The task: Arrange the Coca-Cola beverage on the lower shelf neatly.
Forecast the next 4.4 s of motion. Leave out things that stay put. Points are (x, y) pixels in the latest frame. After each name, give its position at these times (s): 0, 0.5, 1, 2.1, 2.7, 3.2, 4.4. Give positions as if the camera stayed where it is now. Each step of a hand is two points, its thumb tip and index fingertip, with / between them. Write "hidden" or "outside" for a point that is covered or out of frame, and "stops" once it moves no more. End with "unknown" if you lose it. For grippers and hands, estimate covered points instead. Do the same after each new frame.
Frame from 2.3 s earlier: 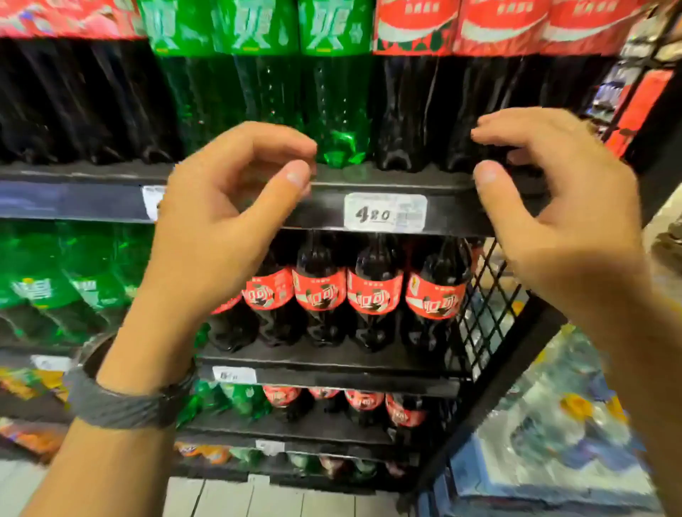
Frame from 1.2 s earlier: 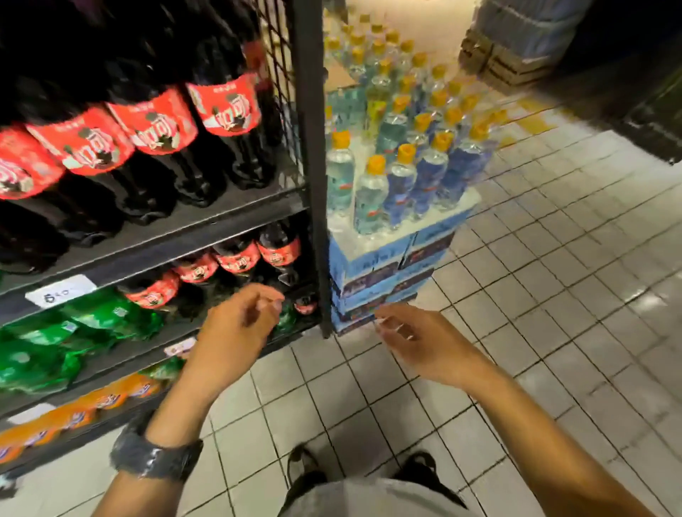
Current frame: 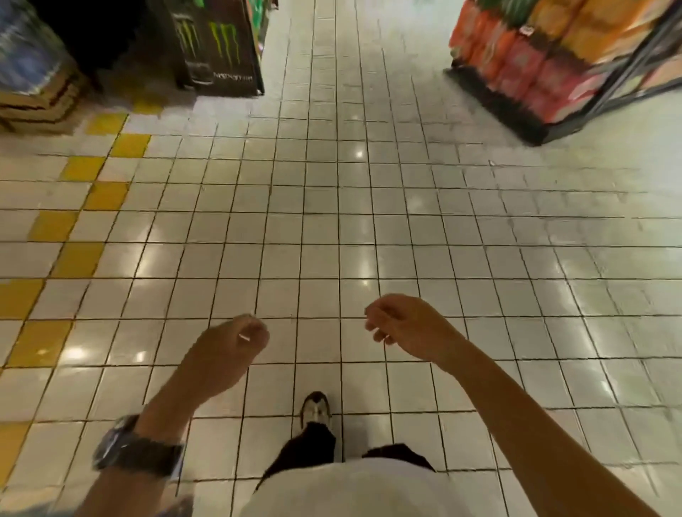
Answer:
left hand: (268, 331)/(270, 332) (352, 151)/(352, 153) (321, 55)/(323, 57) outside outside outside outside
right hand: (370, 312)/(365, 318) (395, 179)/(394, 187) (380, 24)/(378, 25) outside outside outside outside

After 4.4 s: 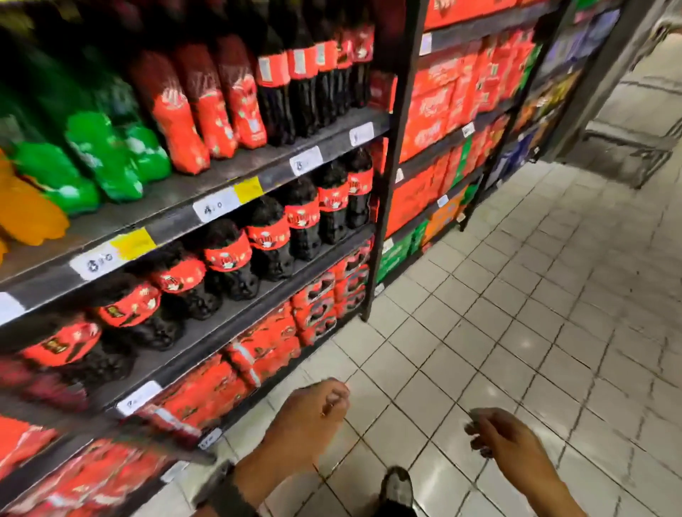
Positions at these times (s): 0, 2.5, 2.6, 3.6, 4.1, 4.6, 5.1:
large Coca-Cola bottle: (72, 350) hidden hidden hidden hidden (100, 349) (81, 359)
large Coca-Cola bottle: (139, 310) hidden hidden hidden hidden (150, 321) (139, 321)

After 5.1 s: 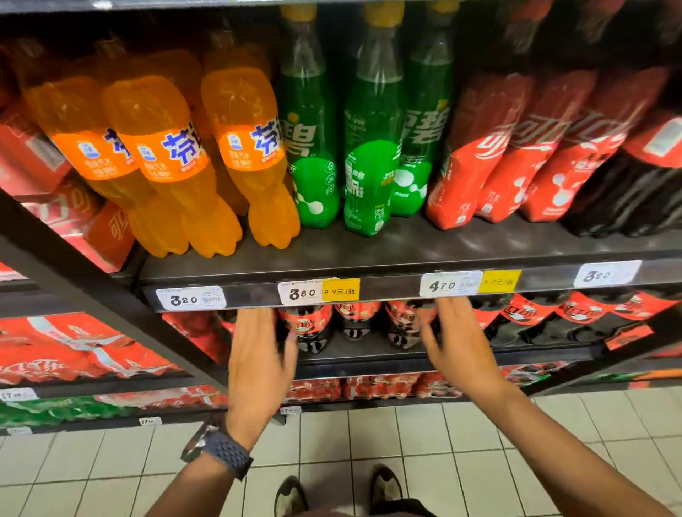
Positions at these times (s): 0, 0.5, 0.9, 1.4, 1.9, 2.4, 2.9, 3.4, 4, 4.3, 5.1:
large Coca-Cola bottle: (357, 317) (361, 317) (365, 319) (366, 321) (372, 321) (354, 321) stops
large Coca-Cola bottle: (485, 314) (485, 314) (485, 314) (485, 314) (485, 314) (485, 314) (485, 314) (496, 318) (495, 318) (499, 317) (492, 317)
left hand: (293, 332)/(280, 307) (359, 291)/(355, 300) (380, 282)/(375, 287) (372, 284)/(370, 298) (378, 301)/(366, 327) (413, 325)/(408, 298) (506, 307)/(494, 292) (503, 290)/(487, 277) (512, 284)/(489, 277) (519, 284)/(491, 274) (511, 287)/(488, 271)
right hand: (424, 318)/(424, 300) (422, 307)/(434, 313) (428, 302)/(445, 312) (434, 279)/(440, 287) (455, 297)/(455, 291) (534, 315)/(537, 285) (585, 301)/(585, 274) (558, 279)/(548, 261) (547, 281)/(538, 278) (548, 277)/(545, 274) (556, 281)/(554, 280)

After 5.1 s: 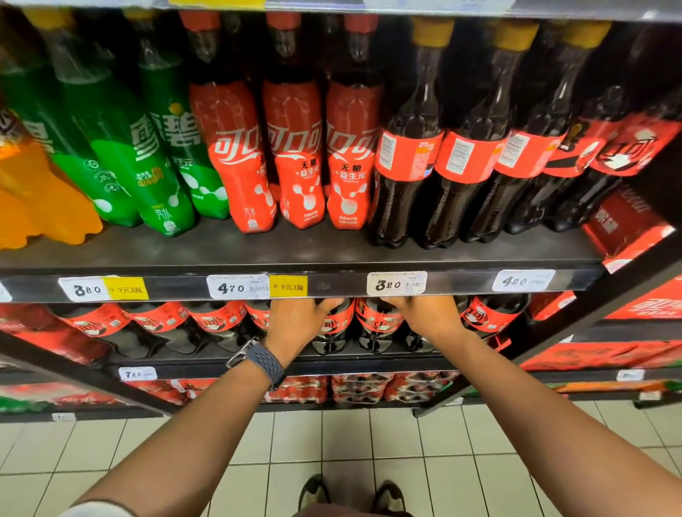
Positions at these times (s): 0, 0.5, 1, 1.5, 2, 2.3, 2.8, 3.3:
large Coca-Cola bottle: (418, 340) (418, 340) (418, 340) (450, 322) (462, 323) (462, 323) (477, 323) (465, 323)
large Coca-Cola bottle: (489, 317) (489, 317) (489, 317) (489, 321) (502, 323) (502, 322) (511, 321) (513, 323)
left hand: (341, 294)/(329, 277) (341, 324)/(335, 299) (433, 314)/(428, 286) (453, 298)/(434, 288) (465, 293)/(448, 277) (459, 292)/(439, 293) (467, 291)/(443, 275) (510, 316)/(501, 295)
right hand: (388, 289)/(394, 288) (437, 317)/(432, 287) (514, 303)/(526, 283) (508, 274)/(500, 270) (497, 283)/(499, 270) (512, 282)/(506, 280) (510, 289)/(502, 285) (557, 295)/(555, 302)

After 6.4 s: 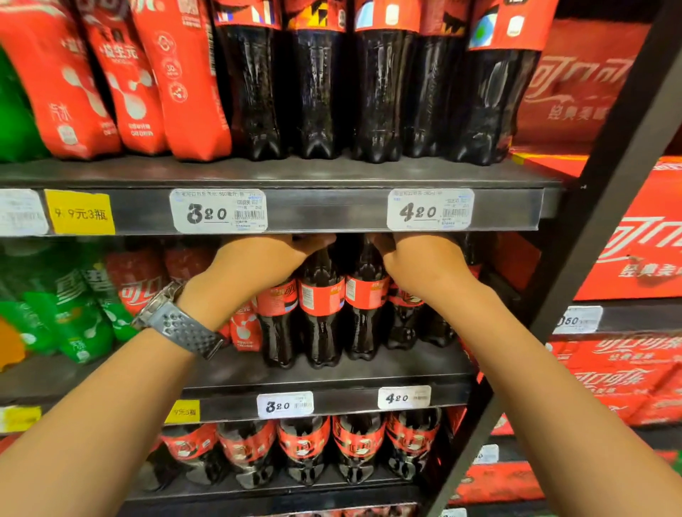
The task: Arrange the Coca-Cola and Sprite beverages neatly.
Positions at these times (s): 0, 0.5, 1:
right hand: (382, 240)/(389, 233) (367, 229)/(388, 249) (364, 226)/(375, 221)

